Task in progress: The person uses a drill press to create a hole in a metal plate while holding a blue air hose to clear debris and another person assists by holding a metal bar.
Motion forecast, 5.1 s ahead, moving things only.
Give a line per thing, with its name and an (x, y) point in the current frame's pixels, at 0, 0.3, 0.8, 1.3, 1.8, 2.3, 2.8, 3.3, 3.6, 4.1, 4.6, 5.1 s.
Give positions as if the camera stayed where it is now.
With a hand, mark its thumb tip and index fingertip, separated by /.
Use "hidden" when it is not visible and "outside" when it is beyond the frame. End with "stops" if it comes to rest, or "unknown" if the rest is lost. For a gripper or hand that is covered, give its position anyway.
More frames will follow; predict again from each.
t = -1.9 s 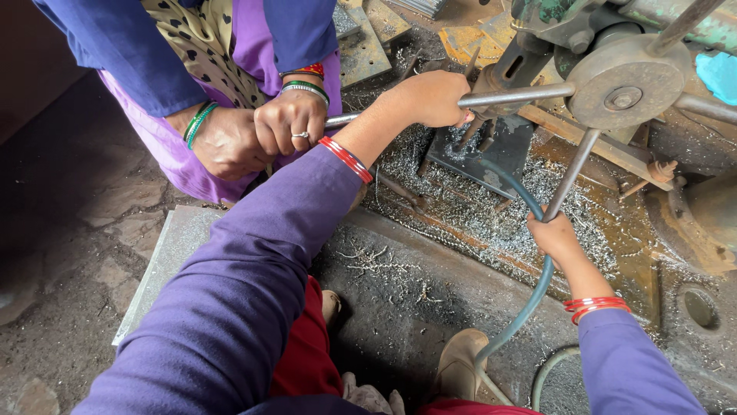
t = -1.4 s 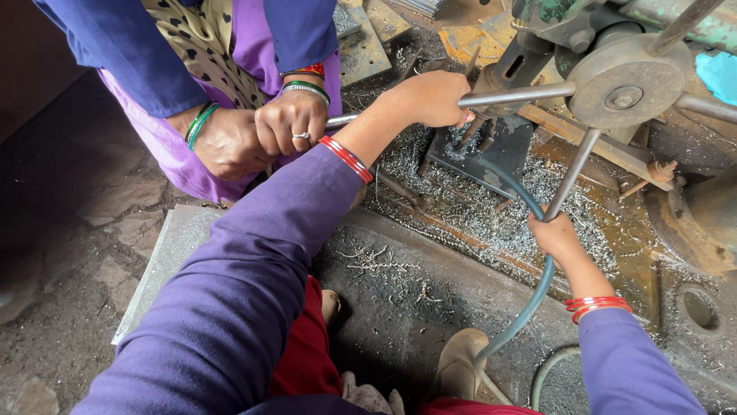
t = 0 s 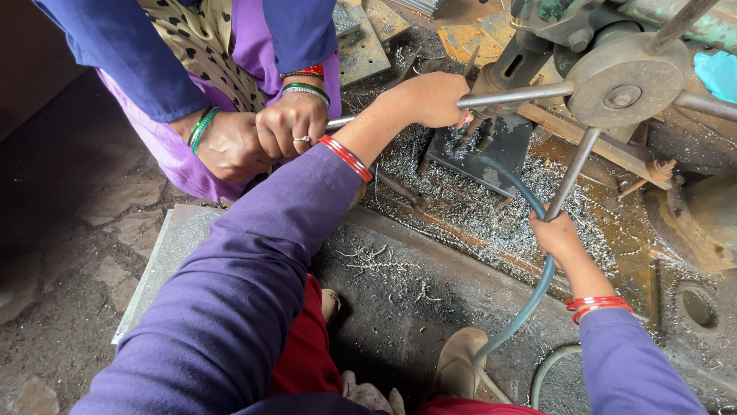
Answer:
spoked metal drill press feed handle: (622, 93) (622, 93) (622, 93) (622, 93) (622, 91) (624, 91) (623, 92) (624, 94) (600, 132) (604, 119) (613, 108) (617, 101)
blue air hose: (548, 267) (548, 267) (549, 267) (550, 268) (551, 267) (553, 268) (553, 270) (552, 272) (555, 281) stops
left hand: (467, 122)/(455, 120) (466, 122)/(455, 119) (466, 123)/(455, 122) (466, 125)/(454, 121) (467, 124)/(455, 122) (468, 124)/(456, 124) (467, 125)/(456, 124) (471, 124)/(459, 128) (471, 127)/(464, 121) (472, 125)/(464, 125) (468, 130)/(459, 129) (471, 132)/(470, 135)
right hand: (529, 221)/(529, 223) (530, 222)/(529, 222) (530, 223)/(531, 223) (531, 223)/(532, 223) (533, 222)/(532, 222) (533, 223)/(533, 222) (534, 223)/(535, 223) (535, 219)/(536, 223) (541, 219)/(544, 226) (540, 224)/(539, 224) stops

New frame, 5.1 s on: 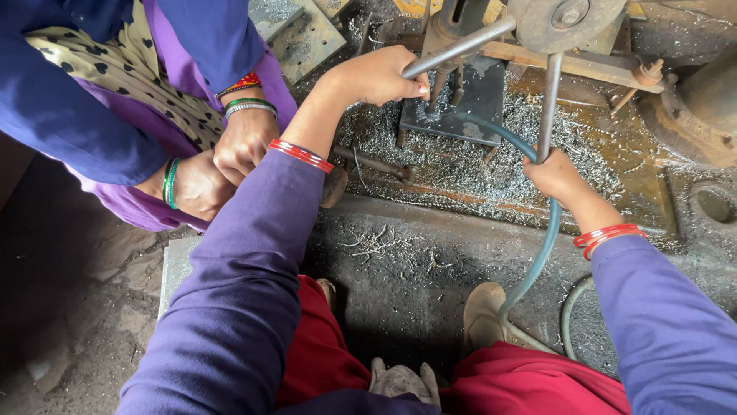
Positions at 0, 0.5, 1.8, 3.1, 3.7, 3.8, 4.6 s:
spoked metal drill press feed handle: (568, 15) (567, 17) (568, 12) (569, 12) (569, 11) (569, 10) (537, 10)
blue air hose: (555, 219) (554, 218) (556, 219) (558, 218) (560, 217) (560, 215) (538, 231)
left hand: (423, 93)/(424, 95) (426, 93)/(423, 94) (425, 97)/(427, 103) (426, 98)/(429, 105) (425, 98)/(427, 103) (425, 97)/(427, 105) (405, 102)/(411, 107)
right hand: (525, 167)/(525, 169) (527, 168)/(525, 169) (527, 167)/(526, 170) (531, 168)/(531, 169) (532, 167)/(531, 170) (532, 167)/(531, 169) (513, 157)/(526, 157)

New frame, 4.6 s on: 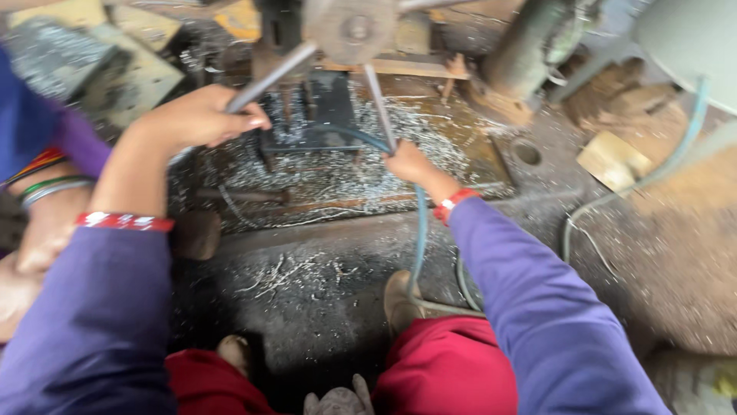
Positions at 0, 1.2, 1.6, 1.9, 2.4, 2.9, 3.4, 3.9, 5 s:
spoked metal drill press feed handle: (356, 25) (378, 33) (385, 29) (347, 28) (331, 27) (331, 26) (330, 26) (329, 28) (357, 24)
blue air hose: (423, 213) (441, 204) (443, 195) (419, 206) (414, 207) (414, 209) (415, 209) (416, 219) (433, 188)
left hand: (257, 128)/(266, 131) (281, 131)/(287, 136) (284, 127)/(289, 131) (254, 127)/(266, 131) (246, 126)/(257, 129) (247, 123)/(256, 126) (247, 125)/(259, 128) (243, 122)/(248, 120) (272, 119)/(272, 119)
right hand: (384, 155)/(394, 152) (402, 157)/(418, 157) (403, 155)/(414, 158) (383, 152)/(388, 150) (380, 151)/(379, 150) (379, 149)/(378, 146) (381, 151)/(379, 148) (383, 151)/(380, 148) (397, 143)/(406, 143)

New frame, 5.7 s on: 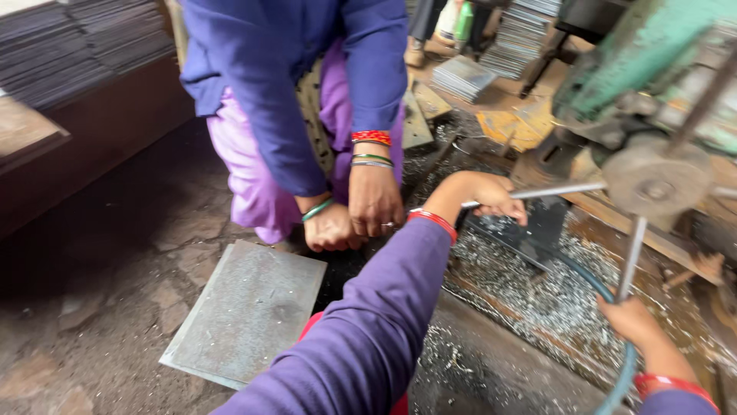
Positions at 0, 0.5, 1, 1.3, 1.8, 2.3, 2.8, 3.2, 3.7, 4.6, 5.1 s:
spoked metal drill press feed handle: (656, 184) (531, 200) (541, 187) (643, 189) (667, 187) (671, 187) (670, 187) (677, 186) stops
blue air hose: (630, 357) (592, 303) (559, 255) (628, 364) (631, 364) (634, 365) (636, 365) (639, 369) (641, 371) (646, 369) (649, 368)

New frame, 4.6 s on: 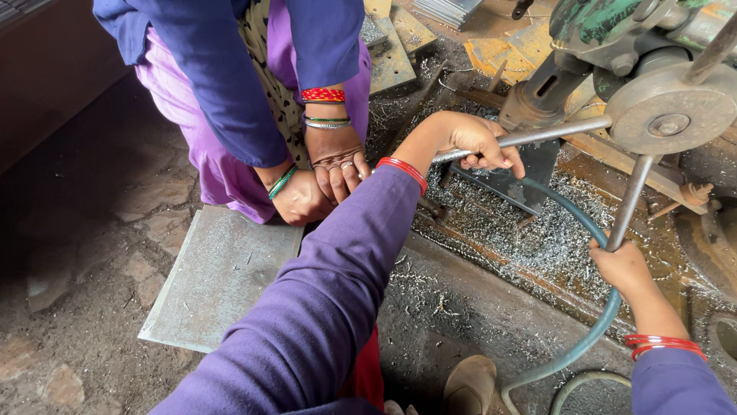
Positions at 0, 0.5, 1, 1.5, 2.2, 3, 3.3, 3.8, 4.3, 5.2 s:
blue air hose: (613, 304) (616, 304) (620, 303) (622, 303) (624, 303) (627, 304) (628, 303) stops
right hand: (593, 252)/(589, 249) (594, 254)/(592, 249) (599, 252)/(596, 253) (600, 252)/(597, 251) (603, 252)/(602, 253) (605, 252)/(603, 250) (606, 252)/(604, 252) (608, 251)/(606, 255) stops

